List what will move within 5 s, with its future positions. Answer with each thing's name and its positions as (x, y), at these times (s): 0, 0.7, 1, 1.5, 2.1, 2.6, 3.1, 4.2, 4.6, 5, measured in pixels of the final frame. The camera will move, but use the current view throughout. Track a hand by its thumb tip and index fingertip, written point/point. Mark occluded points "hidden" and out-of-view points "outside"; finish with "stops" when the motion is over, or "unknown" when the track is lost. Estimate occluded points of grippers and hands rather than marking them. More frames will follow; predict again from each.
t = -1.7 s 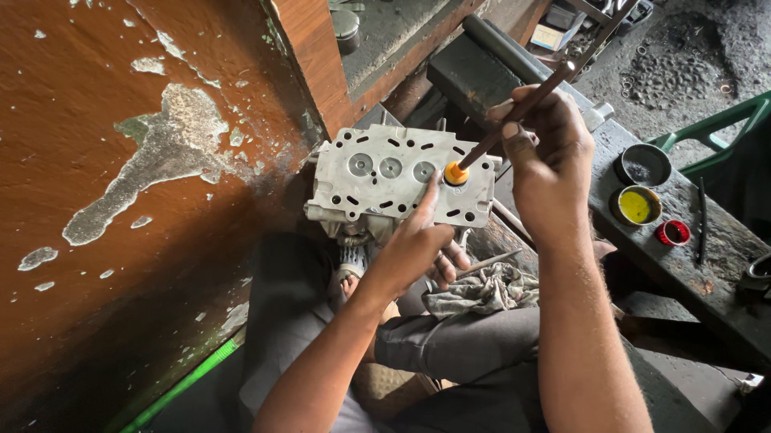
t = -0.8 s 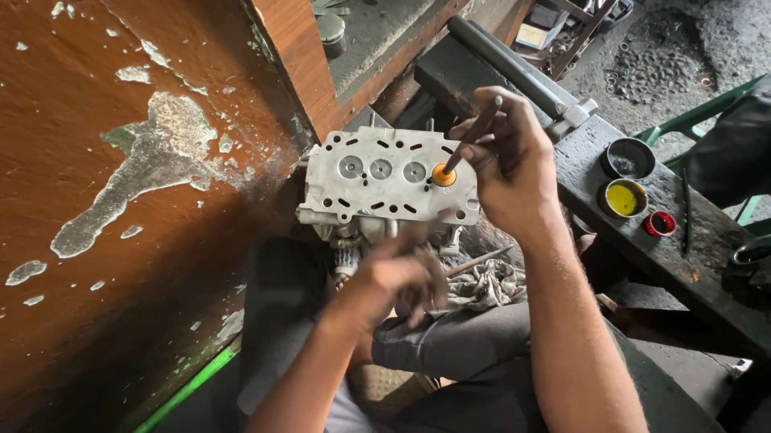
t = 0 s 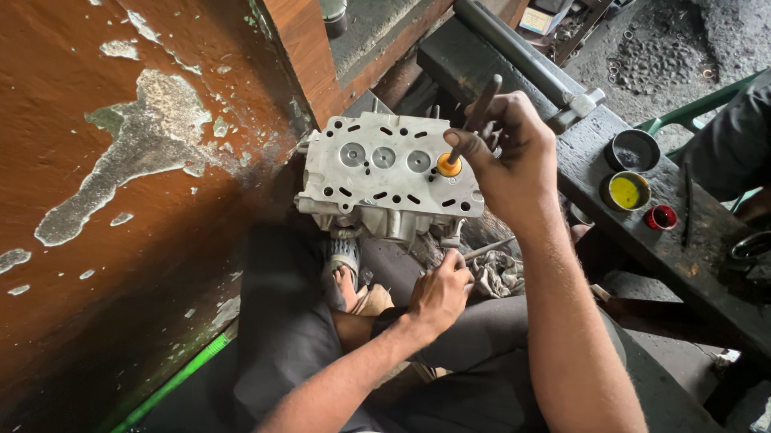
valve lapping stick with orange suction cup: (472, 123) (480, 122) (473, 105) (471, 115) (470, 126) (478, 125) (485, 126) (476, 92) (486, 122) (460, 147)
left hand: (470, 288)/(469, 282) (437, 251)/(422, 205) outside (498, 18)/outside (284, 66)/(308, 34) (278, 17)/outside (377, 28)/(410, 22) (502, 11)/outside (428, 167)/(436, 113) (348, 125)/(372, 106)
right hand: (451, 138)/(474, 118) (478, 97)/(500, 57) (554, 16)/(520, 4) (571, 53)/(522, 58) (495, 13)/(497, 62) (495, 19)/(501, 53) (498, 18)/(508, 61) (554, 57)/(534, 47) outside outside/(490, 85)

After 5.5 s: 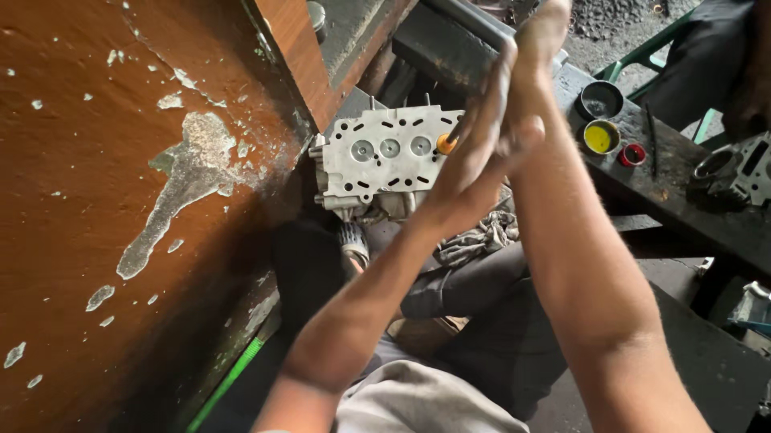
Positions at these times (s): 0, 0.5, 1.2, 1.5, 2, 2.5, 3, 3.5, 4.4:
valve lapping stick with orange suction cup: (459, 130) (457, 133) (455, 138) (455, 137) (456, 137) (464, 130) (473, 121) (482, 112) hidden
left hand: (505, 104)/(490, 44) (479, 20)/outside (498, 113)/(497, 57) (475, 51)/(487, 24) (498, 111)/(485, 55) (508, 121)/(491, 55) (451, 183)/(444, 119) (434, 114)/(433, 84) (487, 182)/(463, 112)
right hand: (549, 18)/outside (520, 41)/(487, 26) (537, 21)/(501, 11) (518, 53)/(489, 37) (567, 33)/(512, 9) (552, 25)/(499, 33) unknown

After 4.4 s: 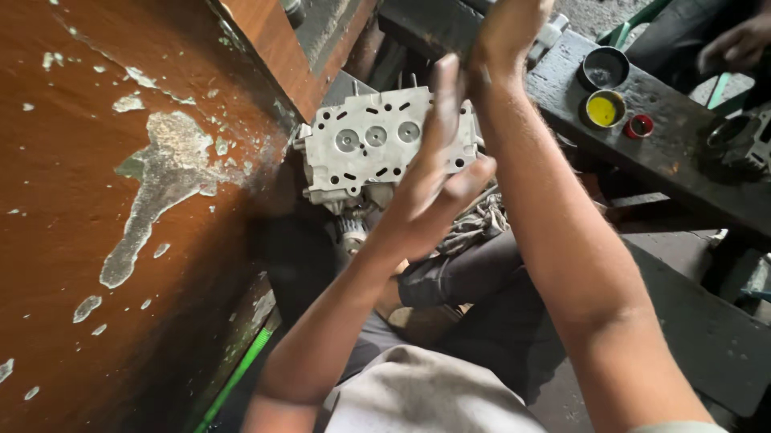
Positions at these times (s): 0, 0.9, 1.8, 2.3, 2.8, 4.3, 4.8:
left hand: (460, 172)/(431, 100) (275, 249)/(277, 242) stops
right hand: outside (451, 82)/(461, 67) (455, 56)/(459, 58) (440, 96)/(458, 74) (476, 54)/(467, 61) (448, 68)/(455, 66) (496, 68)/(500, 63)

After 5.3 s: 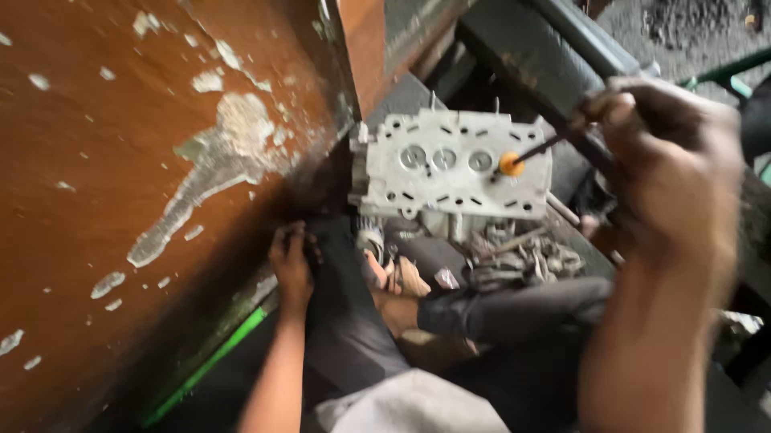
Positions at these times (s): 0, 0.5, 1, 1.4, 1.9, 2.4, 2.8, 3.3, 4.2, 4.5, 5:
valve lapping stick with orange suction cup: (558, 137) (597, 149) (566, 131) (616, 140) (575, 146) (573, 137) (583, 142) (584, 139) (589, 139) (592, 149) (588, 156)
left hand: (297, 226)/(301, 223) (300, 226)/(304, 221) (299, 225)/(303, 220) (296, 223)/(300, 219) (295, 224)/(299, 217) (425, 256)/(412, 213) (448, 256)/(432, 199) (452, 254)/(436, 198) (479, 110)/(499, 151) (494, 118)/(501, 156) (447, 110)/(490, 145)
right hand: (615, 86)/(612, 85) (629, 140)/(630, 128) (553, 138)/(578, 128) (624, 77)/(615, 73) (572, 138)/(621, 137) (589, 141)/(624, 109) (569, 143)/(620, 94) (563, 142)/(607, 104) (586, 138)/(637, 103) (624, 135)/(660, 109) (570, 144)/(602, 134)

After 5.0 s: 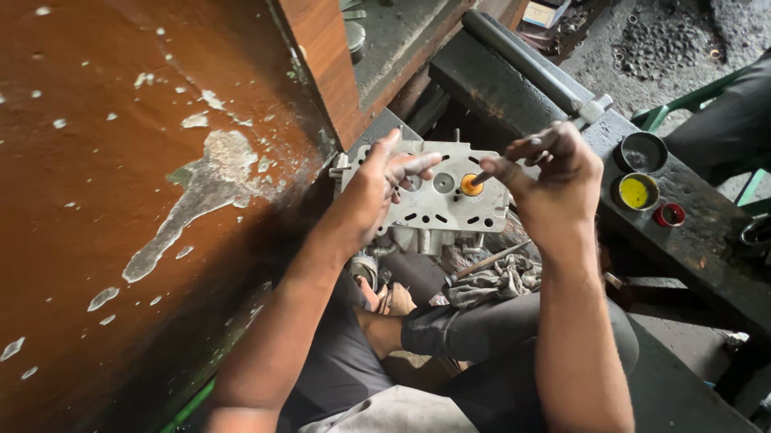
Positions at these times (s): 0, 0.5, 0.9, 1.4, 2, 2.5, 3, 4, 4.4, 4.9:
valve lapping stick with orange suction cup: (504, 162) (490, 153) (489, 153) (474, 163) (486, 148) (478, 162) (472, 175) (493, 174) (482, 175) (471, 176)
left hand: (393, 138)/(440, 164) (424, 255)/(456, 255) (484, 298)/(487, 281) (479, 291)/(475, 286) (508, 49)/(538, 4) (507, 88)/(518, 38) (523, 141)/(526, 67) (368, 151)/(383, 130) (530, 85)/(542, 46) (522, 181)/(510, 115)
right hand: (489, 154)/(510, 143) (481, 154)/(499, 145) (482, 153)/(500, 147) (466, 157)/(483, 143) (558, 95)/(512, 87) (560, 93)/(525, 69) (559, 80)/(532, 66) (595, 70)/(537, 95) (577, 80)/(546, 69) (547, 78)/(534, 68)

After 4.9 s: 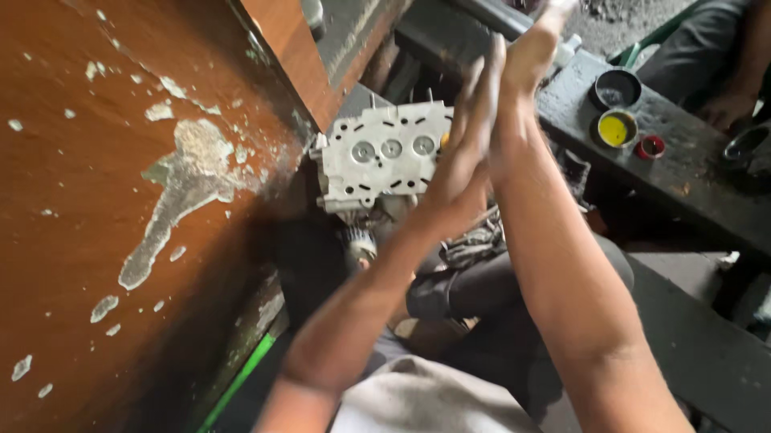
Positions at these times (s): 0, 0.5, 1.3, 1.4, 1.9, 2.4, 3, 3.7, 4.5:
valve lapping stick with orange suction cup: (448, 138) (470, 101) (473, 112) (463, 95) (472, 112) (478, 103) (472, 111) (470, 116) (478, 105)
left hand: (498, 131)/(479, 69) (280, 233)/(292, 223) (358, 234)/(382, 232) (364, 232)/(382, 234) (376, 224)/(381, 224) (380, 230)/(385, 231) (381, 228)/(384, 231) (382, 228)/(386, 229) (385, 230)/(373, 240)
right hand: (512, 29)/(497, 20) (480, 87)/(478, 63) (500, 73)/(491, 75) (501, 65)/(493, 65) (486, 71)/(480, 74) (486, 71)/(484, 71) (479, 122)/(490, 83) (481, 97)/(489, 84) (463, 116)/(481, 85)

